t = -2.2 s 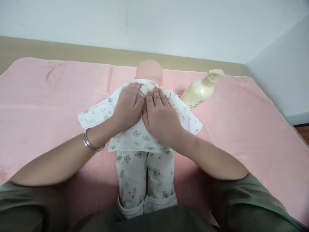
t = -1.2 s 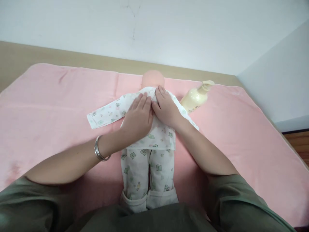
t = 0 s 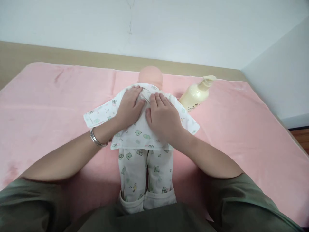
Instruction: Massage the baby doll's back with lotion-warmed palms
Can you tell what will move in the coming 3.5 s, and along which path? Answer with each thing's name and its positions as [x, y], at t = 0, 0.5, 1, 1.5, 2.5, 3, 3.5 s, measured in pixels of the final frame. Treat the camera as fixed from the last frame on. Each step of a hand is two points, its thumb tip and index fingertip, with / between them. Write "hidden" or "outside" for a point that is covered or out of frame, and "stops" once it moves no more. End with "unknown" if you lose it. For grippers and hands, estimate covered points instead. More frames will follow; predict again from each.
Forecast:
left hand: [142, 100]/[143, 88] [144, 102]/[146, 91] [139, 101]/[145, 89] [140, 101]/[143, 89] [140, 101]/[142, 90] [140, 101]/[143, 91] [162, 70]/[171, 68]
right hand: [149, 108]/[151, 94] [149, 100]/[152, 86] [144, 111]/[143, 95] [146, 106]/[143, 87] [146, 107]/[142, 93] [151, 102]/[146, 88] [222, 53]/[234, 16]

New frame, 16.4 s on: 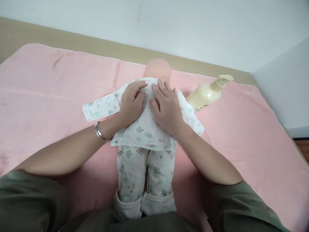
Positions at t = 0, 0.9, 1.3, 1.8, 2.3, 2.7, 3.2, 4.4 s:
left hand: [141, 94]/[147, 86] [139, 93]/[147, 85] [139, 94]/[146, 85] [139, 93]/[146, 84] [147, 89]/[143, 80] [152, 99]/[151, 87] [149, 93]/[150, 85] [148, 89]/[148, 88]
right hand: [151, 100]/[149, 85] [147, 106]/[144, 90] [149, 98]/[151, 81] [147, 100]/[146, 84] [151, 102]/[162, 86] [157, 93]/[164, 80] [156, 93]/[164, 81] [155, 96]/[158, 83]

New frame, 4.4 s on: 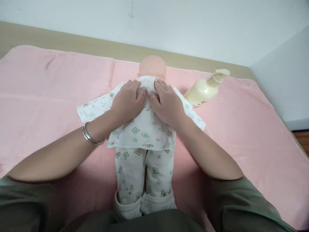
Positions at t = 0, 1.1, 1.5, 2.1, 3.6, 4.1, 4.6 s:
left hand: [144, 87]/[143, 86] [147, 90]/[147, 88] [145, 88]/[145, 93] [144, 93]/[147, 89] [142, 89]/[147, 90] [146, 97]/[148, 84] [146, 93]/[149, 89]
right hand: [151, 94]/[153, 80] [151, 94]/[154, 81] [149, 98]/[155, 83] [150, 96]/[157, 80] [148, 103]/[151, 88] [151, 93]/[153, 81] [151, 94]/[154, 81]

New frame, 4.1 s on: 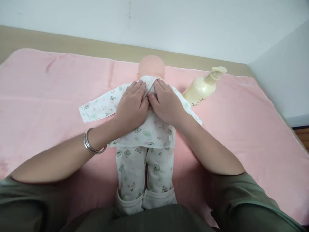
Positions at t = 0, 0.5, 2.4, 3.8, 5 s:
left hand: [145, 96]/[148, 83] [146, 93]/[148, 89] [148, 88]/[148, 81] [148, 86]/[144, 75] [148, 88]/[145, 76]
right hand: [150, 93]/[152, 80] [151, 93]/[153, 80] [148, 95]/[150, 85] [152, 95]/[149, 77] [151, 92]/[146, 80]

